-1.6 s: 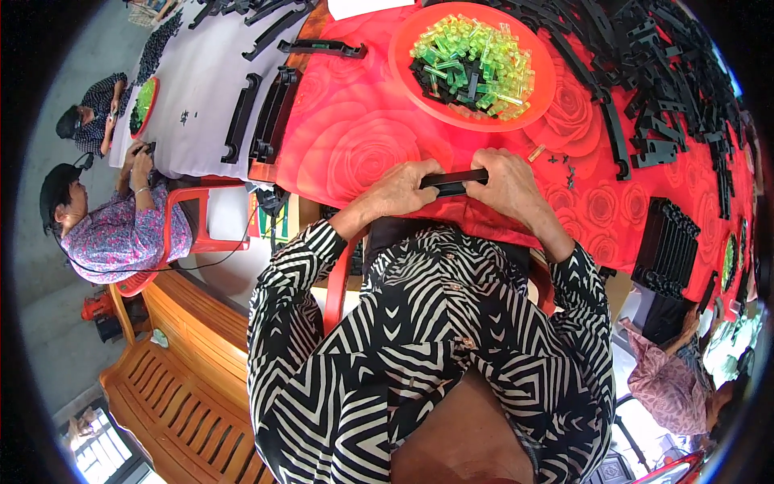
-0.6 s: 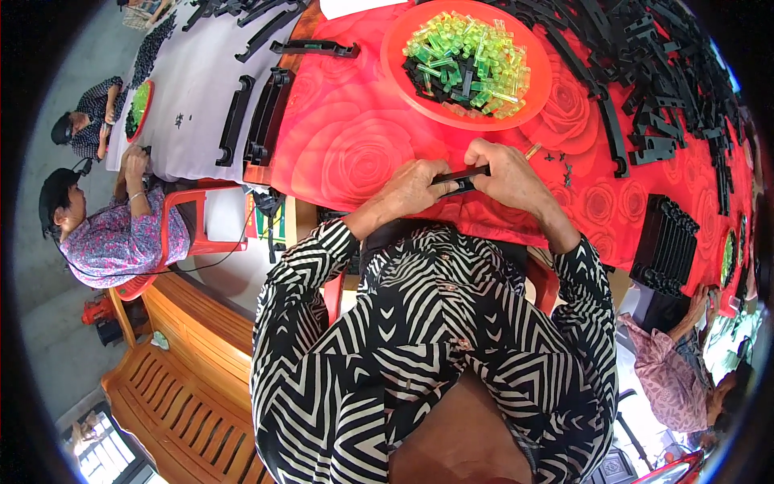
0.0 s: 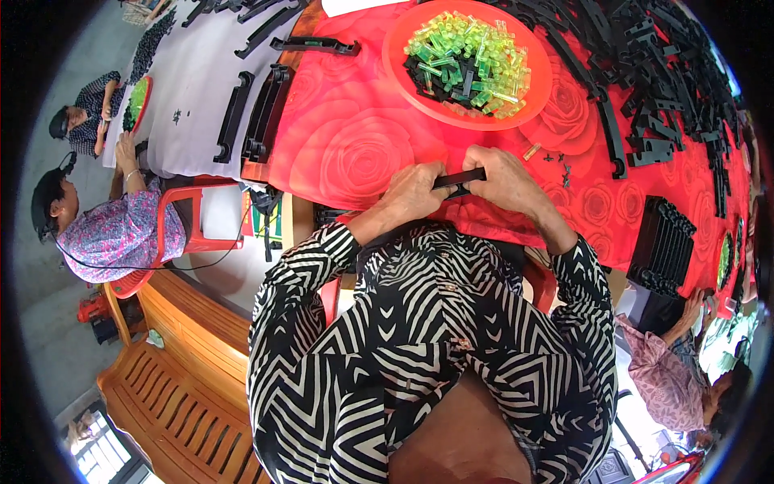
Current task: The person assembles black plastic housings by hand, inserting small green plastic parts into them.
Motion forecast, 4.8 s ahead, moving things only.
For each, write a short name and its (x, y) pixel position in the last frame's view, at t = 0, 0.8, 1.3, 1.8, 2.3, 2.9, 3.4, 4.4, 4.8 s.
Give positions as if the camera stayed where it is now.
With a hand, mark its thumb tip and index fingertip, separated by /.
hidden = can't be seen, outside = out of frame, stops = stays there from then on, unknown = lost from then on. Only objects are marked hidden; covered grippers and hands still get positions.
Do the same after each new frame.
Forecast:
long black plastic housing: (460, 180) (459, 181) (458, 178) (448, 192) (433, 197) (430, 197) (430, 197) (439, 186) (439, 190)
left hand: (451, 190)/(439, 181) (448, 190)/(439, 181) (454, 190)/(438, 179) (438, 201)/(433, 188) (427, 204)/(421, 189) (425, 203)/(413, 192) (426, 202)/(416, 193) (432, 196)/(420, 185) (429, 176)/(437, 177)
right hand: (469, 187)/(475, 171) (466, 187)/(473, 171) (469, 184)/(473, 167) (455, 195)/(461, 180) (435, 201)/(444, 182) (432, 203)/(441, 179) (429, 201)/(438, 176) (450, 184)/(448, 159) (488, 162)/(483, 148)

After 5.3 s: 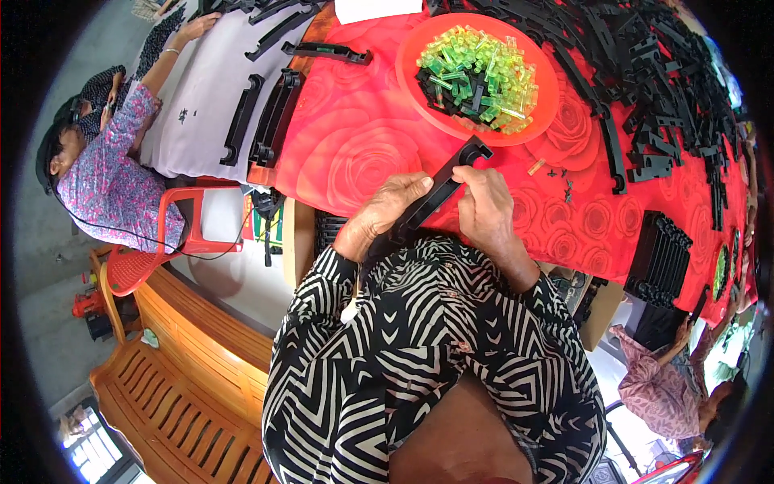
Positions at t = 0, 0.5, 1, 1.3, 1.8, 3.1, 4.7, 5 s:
long black plastic housing: (435, 194) (426, 203) (424, 202) (426, 200) (428, 195) (367, 176) (296, 117) (296, 117)
left hand: (428, 176)/(438, 194) (426, 180)/(431, 203) (421, 175)/(424, 202) (422, 178)/(428, 199) (427, 176)/(433, 193) (377, 180)/(367, 176) (394, 143)/(386, 150) (422, 161)/(412, 162)
right hand: (468, 194)/(459, 171) (456, 199)/(450, 162) (444, 198)/(443, 161) (446, 199)/(445, 159) (432, 203)/(439, 153) (435, 198)/(436, 162) (457, 203)/(454, 190) (599, 168)/(614, 160)

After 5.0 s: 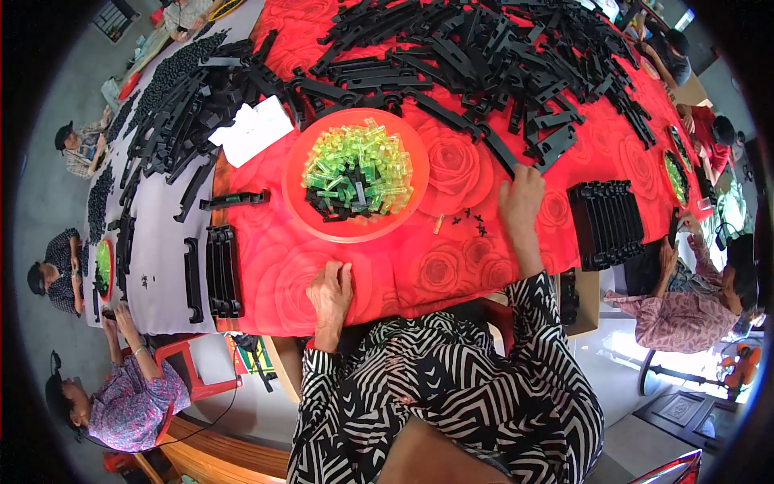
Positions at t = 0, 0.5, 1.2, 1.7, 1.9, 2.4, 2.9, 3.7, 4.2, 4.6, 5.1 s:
long black plastic housing: (501, 151) (515, 159) (383, 274) (372, 272) (371, 269) (369, 268) (368, 272) (369, 270) (360, 271) stops
small green plastic vial: hidden hidden hidden hidden hidden hidden hidden (356, 188) (366, 268) stops
left hand: (347, 264)/(339, 269) (349, 263)/(342, 267) (354, 293)/(326, 258) (348, 288)/(338, 269) (350, 288)/(338, 270) (349, 287)/(338, 269) (349, 288)/(336, 270) (349, 286)/(337, 268) (348, 285)/(333, 265) (368, 288)/(360, 270) (367, 285)/(357, 268)
right hand: (503, 183)/(512, 168) (518, 182)/(534, 179) (423, 269)/(420, 261) (423, 232)/(424, 222) (395, 202)/(398, 198) (367, 195)/(376, 185) (371, 186)/(373, 179) (360, 197)/(365, 193) (382, 272)/(374, 264) stops

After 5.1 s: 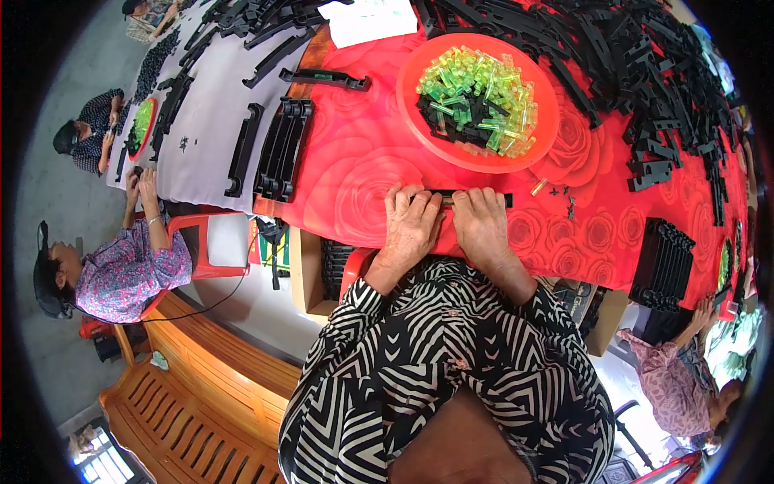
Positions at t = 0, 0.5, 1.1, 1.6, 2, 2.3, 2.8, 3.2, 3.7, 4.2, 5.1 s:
left hand: (441, 215)/(439, 195) (439, 215)/(440, 196) (430, 212)/(437, 196) (431, 217)/(439, 201) (431, 217)/(440, 201) (432, 213)/(440, 202) (434, 215)/(439, 201) (426, 212)/(434, 198) (419, 215)/(428, 204) (426, 214)/(429, 205) (436, 214)/(439, 202)
right hand: (457, 210)/(459, 202) (455, 213)/(458, 204) (463, 214)/(461, 198) (454, 220)/(450, 192) (448, 222)/(447, 194) (453, 218)/(454, 192) (452, 216)/(453, 190) (448, 218)/(446, 193) (438, 225)/(441, 206) (439, 229)/(441, 210) (449, 218)/(453, 199)

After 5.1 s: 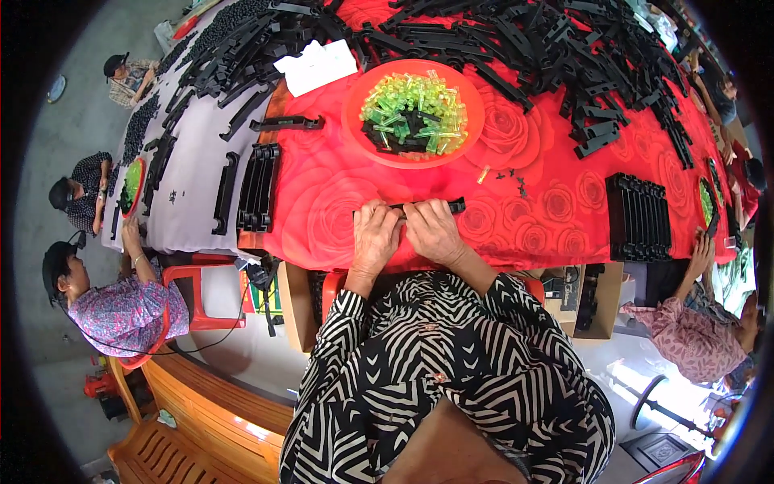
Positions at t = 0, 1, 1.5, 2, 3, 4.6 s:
small green plastic vial: (484, 174) (484, 174) (484, 174) (484, 174) (414, 214) hidden
left hand: (399, 223)/(398, 211) (381, 232)/(358, 208) (381, 235)/(371, 216) (384, 234)/(372, 217) (382, 228)/(379, 205) (407, 223)/(403, 220)
right hand: (410, 224)/(408, 204) (457, 213)/(454, 197) (452, 215)/(447, 201) (489, 189)/(492, 173) (419, 215)/(416, 203) (408, 229)/(405, 217)

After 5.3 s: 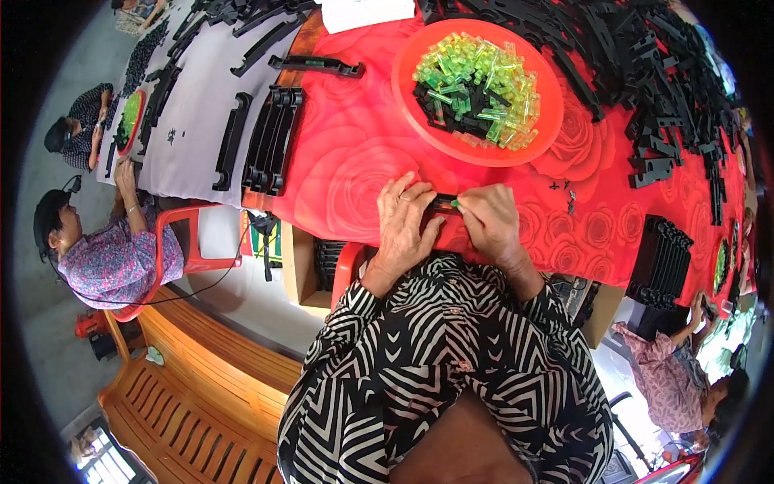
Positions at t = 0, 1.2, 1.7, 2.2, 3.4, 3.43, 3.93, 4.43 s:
small black plastic clip: hidden hidden hidden hidden hidden hidden (443, 206) (455, 219)
left hand: (439, 219)/(434, 195) (445, 212)/(442, 195) (415, 204)/(417, 183) (425, 210)/(419, 186) (420, 205)/(408, 183) (418, 204)/(406, 183) (429, 202)/(435, 205) (443, 218)/(440, 220)
right hand: (462, 207)/(463, 198) (455, 210)/(457, 200) (452, 203)/(450, 195) (443, 216)/(442, 204) (497, 121)/(496, 111) (495, 131)/(494, 120) (464, 219)/(458, 204) (478, 233)/(469, 219)

